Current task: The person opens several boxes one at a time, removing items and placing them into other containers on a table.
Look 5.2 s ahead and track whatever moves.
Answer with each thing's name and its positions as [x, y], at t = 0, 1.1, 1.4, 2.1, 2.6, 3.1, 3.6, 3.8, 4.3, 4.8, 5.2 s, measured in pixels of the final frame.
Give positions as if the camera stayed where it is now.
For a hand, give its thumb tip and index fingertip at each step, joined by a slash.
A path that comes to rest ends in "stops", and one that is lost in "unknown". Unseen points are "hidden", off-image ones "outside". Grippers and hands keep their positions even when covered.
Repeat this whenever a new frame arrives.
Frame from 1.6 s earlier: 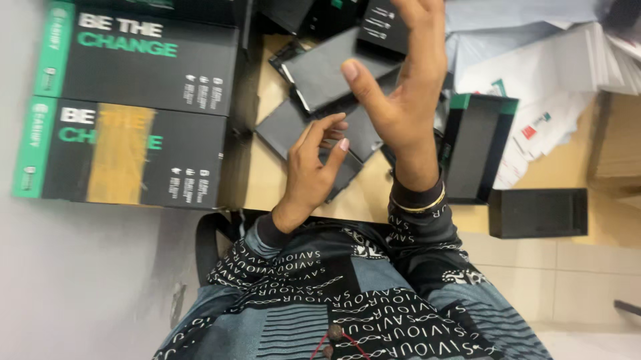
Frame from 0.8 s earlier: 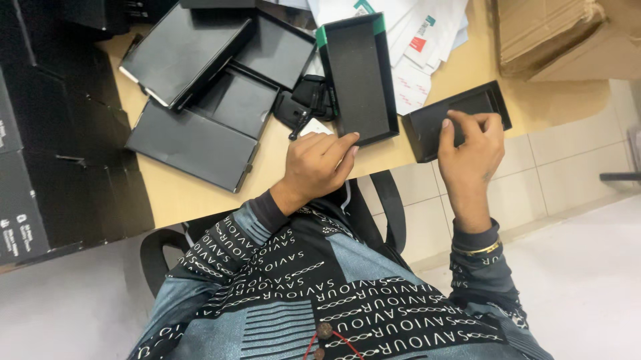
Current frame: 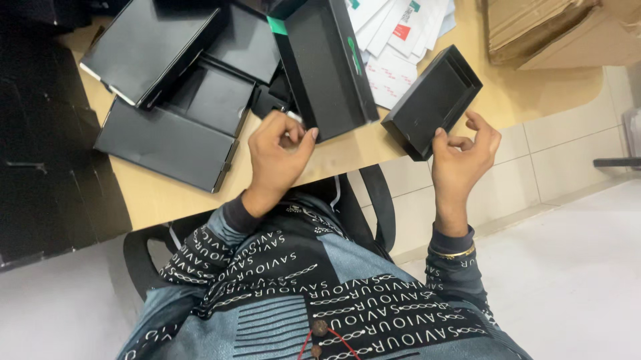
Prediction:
black and green box lid: [322, 68] [302, 71] [296, 81] [271, 119] [221, 129] [206, 149] [195, 156] [192, 144] [218, 149] [220, 143] [213, 144]
black box base: [433, 102] [393, 104] [401, 103] [350, 81] [300, 95] [226, 129] [212, 133] [226, 116] [242, 126] [247, 135] [237, 140]
left hand: [312, 131]/[293, 141] [304, 85]/[274, 78] [296, 106]/[271, 93] [229, 132]/[280, 94] [180, 137]/[246, 100] [210, 144]/[227, 104] [197, 147]/[207, 104] [148, 132]/[208, 103] [209, 139]/[260, 122] [227, 134]/[264, 123] [216, 131]/[259, 116]
right hand: [441, 132]/[468, 111] [394, 138]/[405, 114] [402, 129]/[430, 109] [359, 118]/[360, 65] [332, 136]/[324, 74] [262, 194]/[264, 121] [262, 190]/[264, 110] [298, 177]/[280, 74] [285, 126]/[224, 133] [276, 135]/[225, 155] [266, 133]/[216, 157]

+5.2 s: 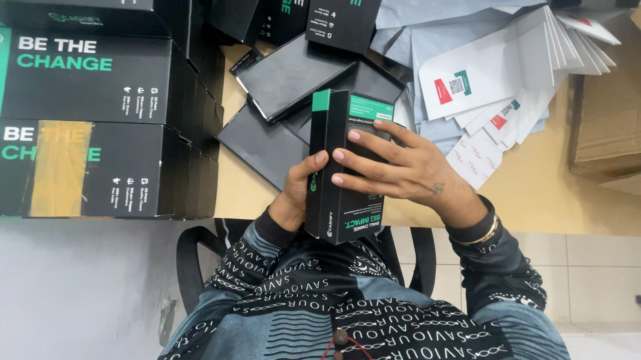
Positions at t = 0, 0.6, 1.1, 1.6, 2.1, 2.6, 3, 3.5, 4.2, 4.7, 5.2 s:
black and green box lid: [317, 162] [327, 162] [311, 153] [289, 121] [133, 75] [64, 71] [47, 73] stops
black box base: [359, 167] [363, 162] [345, 146] hidden hidden hidden hidden hidden hidden hidden hidden
black box base: [260, 145] [260, 145] [260, 145] [260, 145] [260, 145] [260, 145] [260, 145] [244, 137] [229, 135] [249, 105] [239, 25]
black and green box lid: [343, 22] [343, 22] [343, 22] [343, 22] [343, 22] [343, 22] [343, 22] [343, 22] [343, 22] [343, 22] outside
left hand: [320, 152]/[353, 149] [327, 149]/[359, 149] [290, 124]/[345, 121] [263, 143]/[236, 115] [218, 170]/[212, 144] [242, 155]/[248, 147] [250, 154]/[245, 150] [256, 147]/[217, 123] [269, 165]/[242, 154] [237, 124]/[279, 97] [217, 48]/[268, 11]
right hand: [366, 166]/[329, 174] [370, 164]/[335, 169] [373, 166]/[394, 107] [352, 162]/[372, 120] [275, 54]/[236, 72] [183, 52]/[212, 87] [274, 85]/[289, 101] [273, 159]/[286, 131] [268, 171]/[271, 148] [285, 165]/[292, 125] outside

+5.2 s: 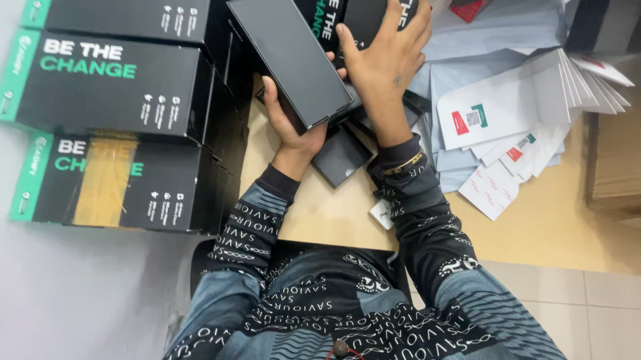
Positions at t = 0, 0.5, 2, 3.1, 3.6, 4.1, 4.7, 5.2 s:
black box base: [290, 62] [288, 48] hidden hidden hidden hidden hidden hidden
black and green box lid: [379, 25] [375, 32] [310, 71] [116, 187] [56, 212] stops
black box base with white edge: [310, 104] [310, 104] [310, 104] [310, 104] [310, 104] [293, 106] [328, 86] [300, 57]
left hand: [259, 76]/[311, 46] [266, 62]/[315, 40] [350, 109]/[349, 100] [201, 233]/[260, 228] [275, 216]/[293, 222] [290, 145]/[298, 146] [266, 88]/[279, 87] [269, 91]/[253, 52]
right hand: [344, 31]/outside [380, 44]/outside [347, 124]/[315, 47] [245, 219]/[211, 147] [196, 202]/[164, 99] [334, 144]/[299, 85] [355, 127]/[359, 52] [325, 89]/[350, 74]

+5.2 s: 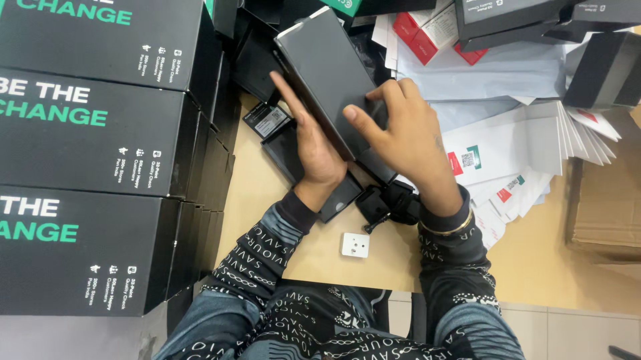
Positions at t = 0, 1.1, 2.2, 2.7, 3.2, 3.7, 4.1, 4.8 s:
black box base with white edge: [330, 82] [302, 140] [297, 155] [294, 151] [296, 150] hidden hidden hidden
black and green box lid: hidden [406, 44] [327, 154] [327, 154] [327, 157] [310, 165] [269, 135] outside
left hand: [298, 116]/[275, 71] [287, 163]/[316, 144] [301, 155]/[319, 131] [304, 156]/[319, 128] [306, 159]/[315, 126] [356, 192]/[324, 130] [348, 158]/[283, 100] [278, 94]/[271, 75]
right hand: [349, 113]/[375, 99] [414, 53]/[435, 33] [321, 168]/[343, 91] [326, 170]/[342, 105] [323, 176]/[342, 108] [323, 177]/[323, 117] [346, 160]/[337, 95] outside

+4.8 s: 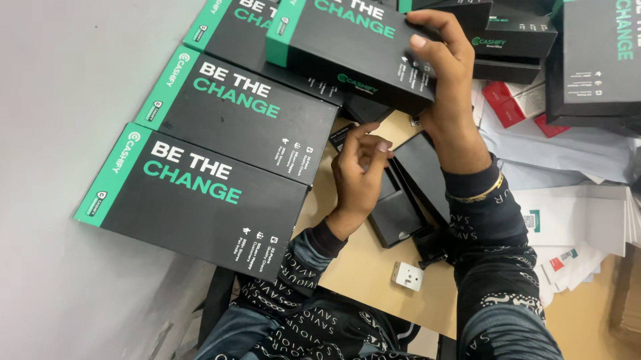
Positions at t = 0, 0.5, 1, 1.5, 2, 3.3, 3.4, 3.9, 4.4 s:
black and green box lid: [356, 48] [290, 46] [290, 88] stops
black box base with compartments: [371, 105] [371, 105] [371, 105] [379, 105] [416, 157] [387, 178] [385, 180] [363, 178] [394, 169]
black and green box lid: [506, 35] [506, 35] [506, 35] [506, 35] [506, 35] [506, 35] [506, 35] [506, 35] [483, 104]
black box with green label: hidden hidden hidden hidden hidden [471, 125] [483, 141] [587, 137] [587, 137]
left hand: [382, 142]/[378, 124] [361, 133]/[362, 119] [357, 137]/[365, 126] [366, 142]/[367, 135] [375, 157]/[383, 152] [379, 190]/[358, 160] [380, 196]/[358, 164] [360, 203]/[333, 163] [384, 184]/[373, 151]
right hand: [420, 43]/[413, 19] [366, 24]/[354, 22] unknown

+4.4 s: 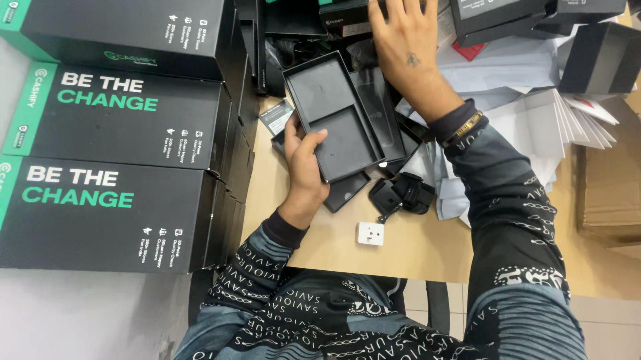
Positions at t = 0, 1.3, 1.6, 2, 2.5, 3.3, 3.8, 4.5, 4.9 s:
black box base with compartments: [334, 117] [318, 123] [313, 123] [311, 151] [311, 165] [300, 146] [305, 160] hidden hidden
black and green box lid: [361, 8] hidden [352, 48] [346, 125] [325, 131] [330, 125] [324, 130] [277, 122] [139, 109]
left hand: [320, 134]/[305, 105] [285, 138]/[324, 108] [298, 139]/[306, 112] [327, 160]/[300, 112] [301, 156]/[294, 110] [301, 155]/[301, 112] [303, 152]/[333, 120] [331, 164]/[317, 131] [276, 169]/[304, 164]

